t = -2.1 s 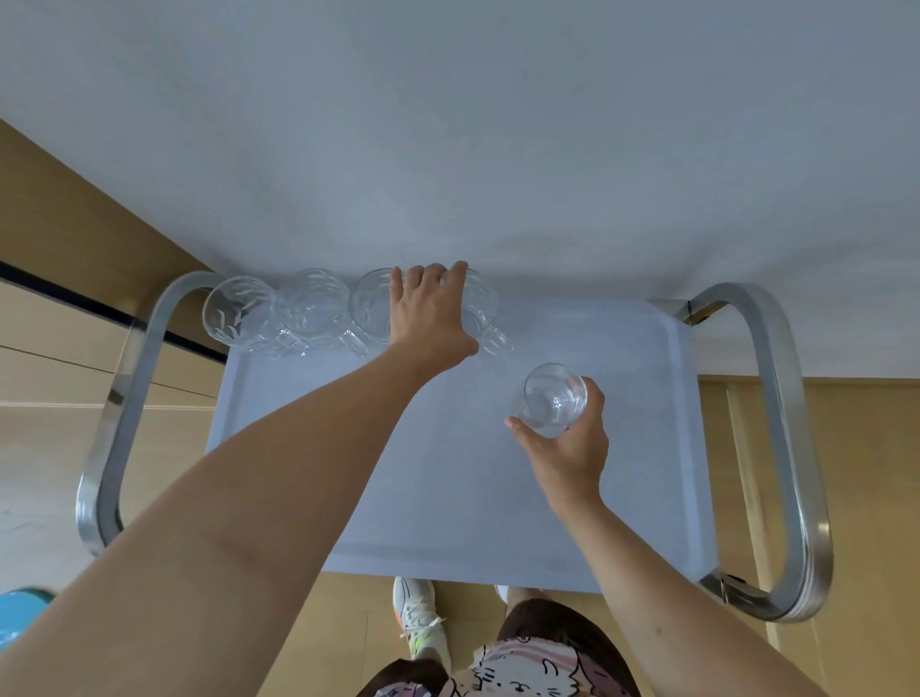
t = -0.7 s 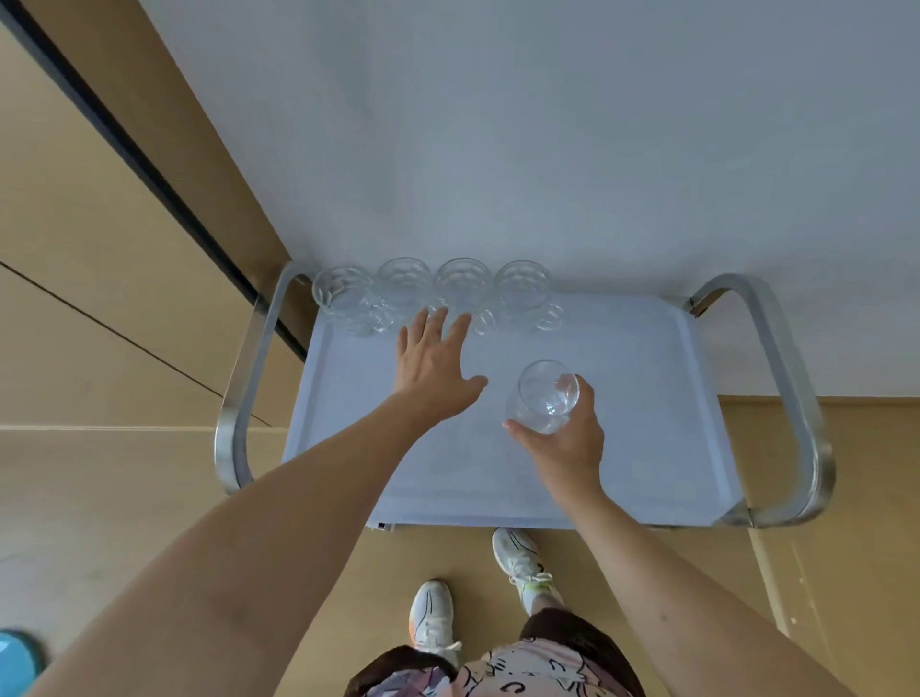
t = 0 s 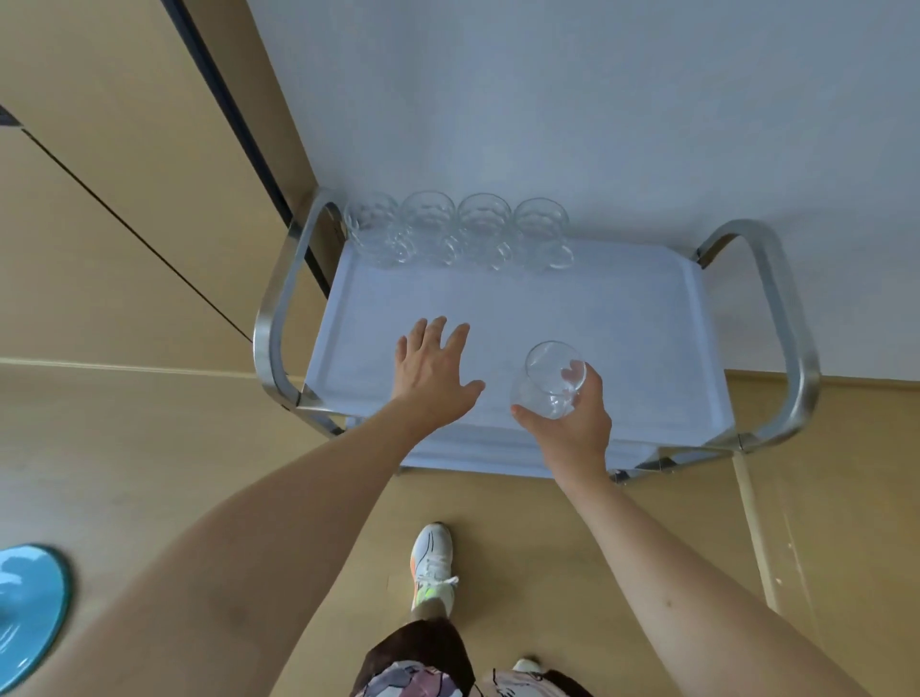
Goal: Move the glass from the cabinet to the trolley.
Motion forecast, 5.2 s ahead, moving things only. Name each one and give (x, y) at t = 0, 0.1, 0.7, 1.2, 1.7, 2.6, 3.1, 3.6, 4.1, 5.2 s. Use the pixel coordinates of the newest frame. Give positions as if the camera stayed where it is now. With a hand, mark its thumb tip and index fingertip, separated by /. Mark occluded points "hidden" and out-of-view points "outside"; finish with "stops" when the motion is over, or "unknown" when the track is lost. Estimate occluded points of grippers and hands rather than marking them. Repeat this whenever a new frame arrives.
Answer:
tall clear drinking glass: (551, 379) (574, 413) (668, 564) (574, 545) (504, 498) (487, 464) (486, 429) (482, 419) (485, 363) (484, 338)
left hand: (481, 377)/(459, 318) (499, 405)/(478, 346) (552, 537)/(532, 473) (502, 523)/(483, 474) (469, 476)/(452, 439) (455, 414)/(440, 392) (461, 384)/(451, 367) (466, 369)/(461, 360) stops
right hand: (513, 406)/(564, 363) (526, 430)/(576, 389) (587, 543)/(634, 496) (535, 538)/(573, 496) (484, 487)/(514, 454) (471, 424)/(502, 393) (474, 394)/(502, 363) (473, 397)/(496, 361) (475, 341)/(504, 312) (473, 325)/(510, 297)

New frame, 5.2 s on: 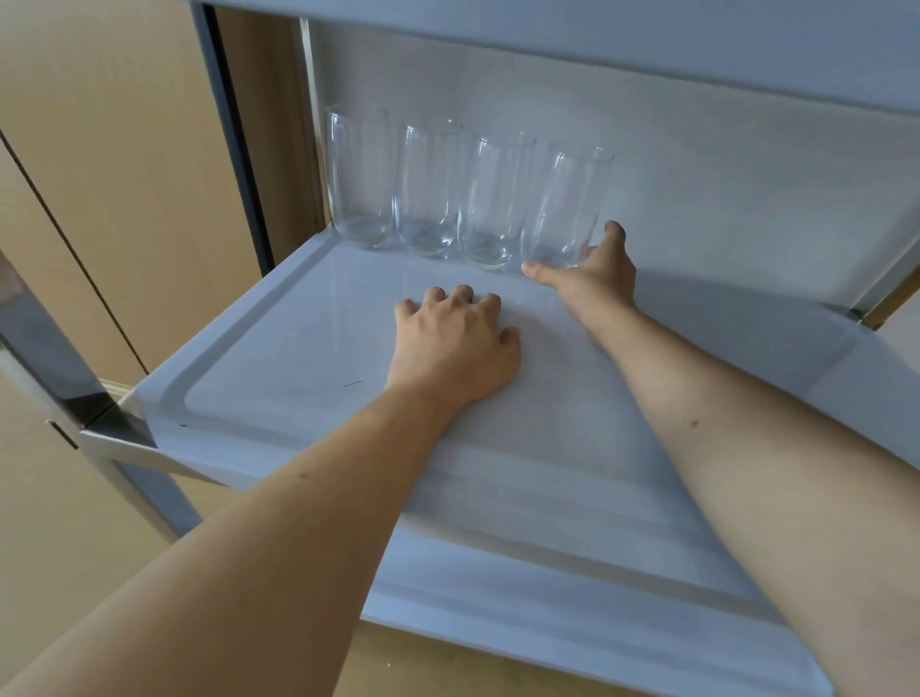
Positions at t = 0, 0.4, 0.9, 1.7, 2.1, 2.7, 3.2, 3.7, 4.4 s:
left hand: (503, 326)/(481, 327) (505, 324)/(482, 327) (503, 314)/(479, 305) (536, 469)/(501, 400) outside/(646, 474) unknown
right hand: (522, 261)/(600, 226) (527, 310)/(577, 271) (552, 372)/(577, 384) (617, 520)/(649, 450) outside unknown

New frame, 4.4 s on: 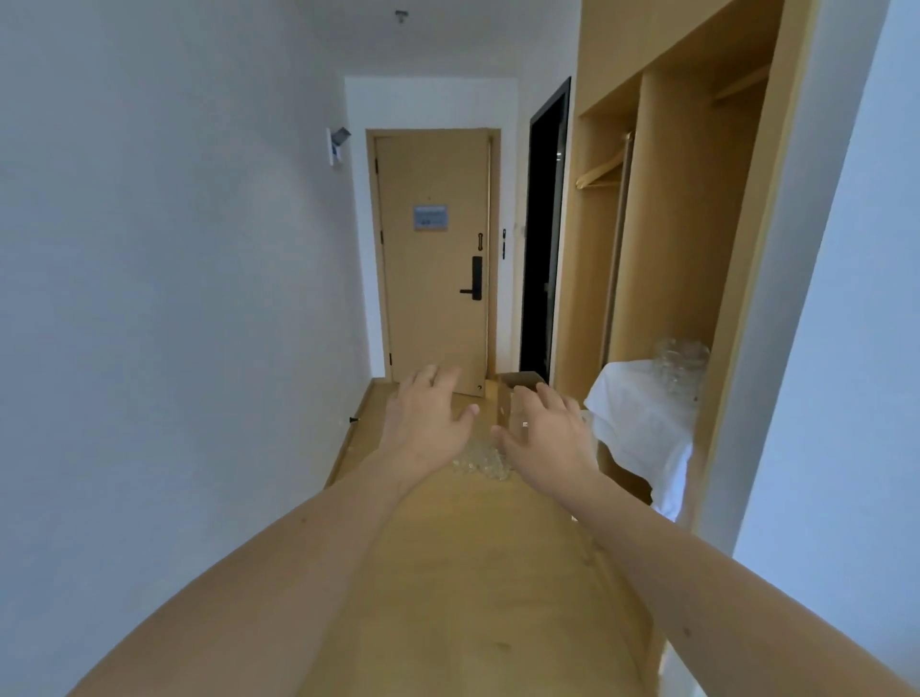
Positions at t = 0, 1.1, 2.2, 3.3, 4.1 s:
left hand: (472, 403)/(453, 367) (520, 337)/(515, 315) (563, 328)/(566, 314) (639, 325)/(651, 311) (669, 329)/(687, 321)
right hand: (495, 423)/(518, 390) (533, 345)/(549, 332) (572, 334)/(590, 323) (644, 331)/(667, 326) (671, 342)/(697, 340)

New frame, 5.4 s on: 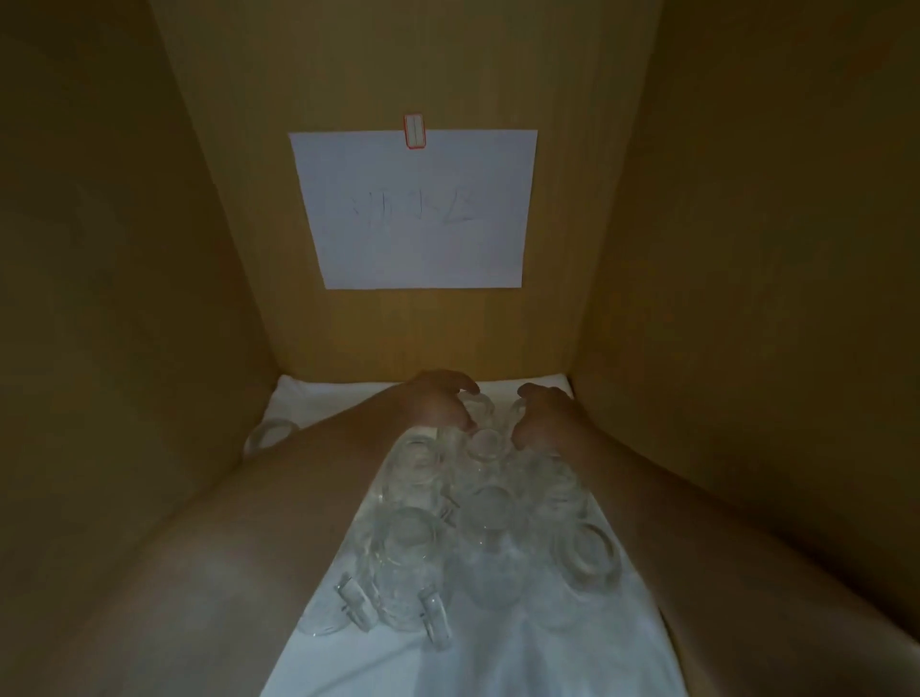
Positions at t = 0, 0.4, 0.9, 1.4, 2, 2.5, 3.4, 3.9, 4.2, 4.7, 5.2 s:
clear glass mug with handle: (457, 407) (465, 411) (469, 414) (438, 336) (321, 268) (103, 418) hidden hidden hidden hidden hidden
clear glass mug with handle: (532, 417) (533, 417) (532, 417) (529, 368) (499, 381) outside hidden hidden hidden hidden hidden
left hand: (474, 430)/(476, 389) (471, 440)/(498, 401) (456, 451)/(496, 416) (447, 359)/(451, 297) (307, 271)/(272, 240) outside/(148, 348) unknown
right hand: (513, 442)/(521, 391) (513, 455)/(516, 403) (518, 461)/(515, 405) (502, 386)/(535, 333) (513, 347)/(510, 342) outside/(577, 593) unknown

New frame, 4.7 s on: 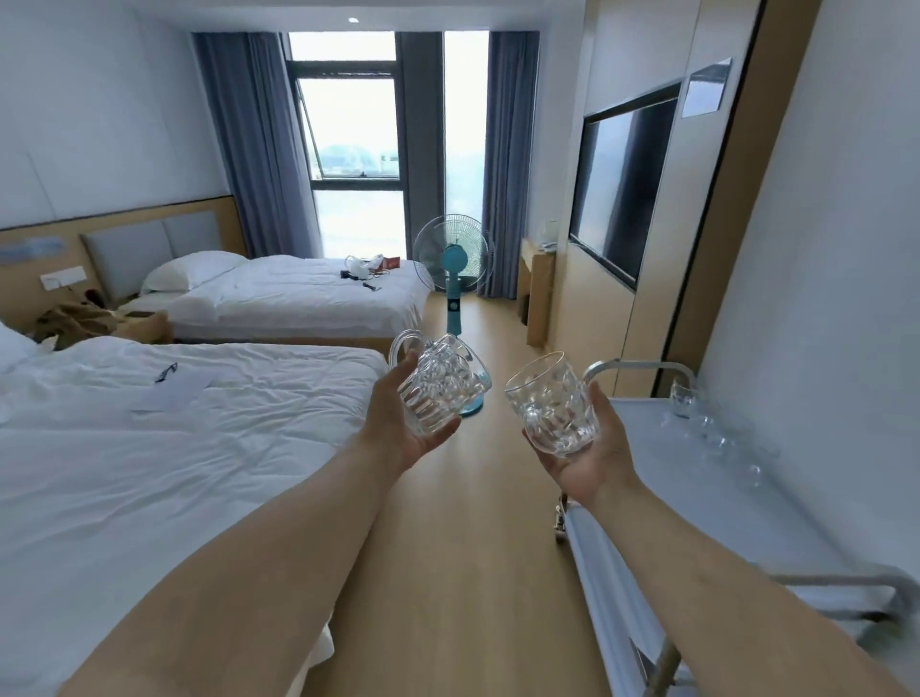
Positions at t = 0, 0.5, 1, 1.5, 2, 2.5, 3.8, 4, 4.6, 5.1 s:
clear glass mug with handle: (443, 384) (465, 359) (506, 340) (560, 333) (606, 331) (639, 346) (688, 443) stops
clear glass mug with handle: (552, 405) (551, 385) (571, 360) (617, 355) (656, 359) (677, 381) (710, 451) (717, 468) (725, 485) (719, 490)
left hand: (427, 355)/(442, 371) (456, 331)/(469, 352) (498, 318)/(508, 336) (556, 317)/(566, 331) (606, 314)/(607, 331) (642, 330)/(640, 342) (673, 432)/(677, 435) (672, 437)/(674, 432) (667, 449)/(672, 437) (659, 451)/(665, 437)
right hand: (578, 381)/(545, 395) (570, 364)/(540, 373) (585, 344)/(563, 357) (637, 343)/(607, 349) (672, 344)/(658, 354) (690, 368)/(680, 375) (711, 445)/(712, 459) (711, 458)/(718, 478) (689, 477)/(738, 494) (678, 480)/(734, 500)

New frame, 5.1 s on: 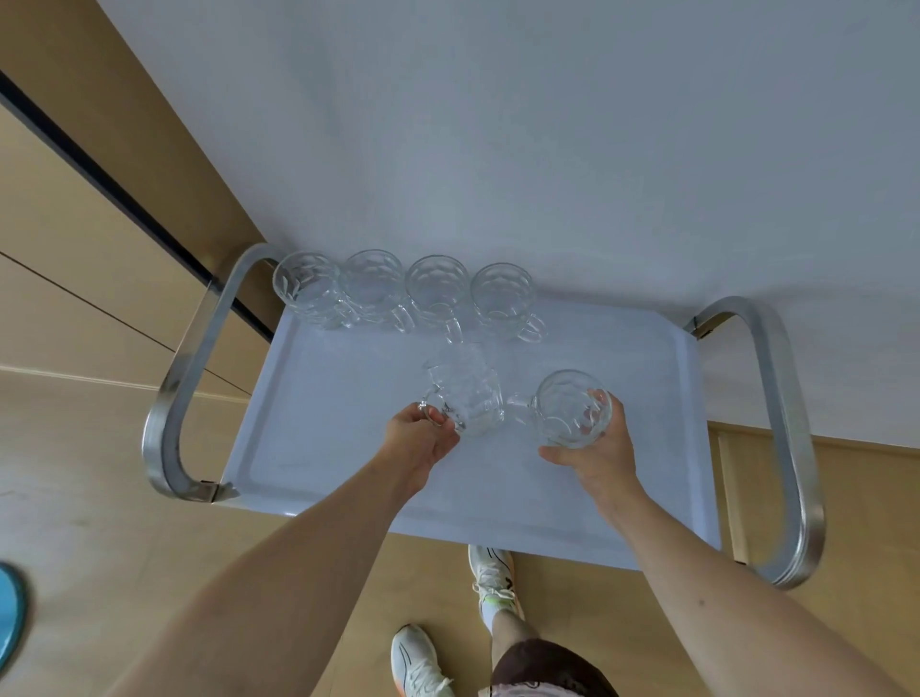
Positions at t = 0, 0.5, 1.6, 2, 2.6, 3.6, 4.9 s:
clear glass mug with handle: (464, 389) (470, 397) (486, 400) (502, 381) (501, 383) (505, 390) (634, 315)
clear glass mug with handle: (571, 408) (572, 419) (572, 395) (589, 333) (565, 300) stops
left hand: (450, 439)/(440, 423) (450, 464)/(457, 447) (504, 449)/(486, 357) (509, 426)/(500, 347) (506, 427)/(497, 351) (468, 353)/(469, 367) (565, 324)/(563, 326)
right hand: (535, 457)/(583, 393) (532, 454)/(597, 411) (565, 433)/(589, 353) (590, 368)/(598, 294) (569, 330)/(575, 261) (483, 429)/(522, 356) (621, 350)/(640, 278)

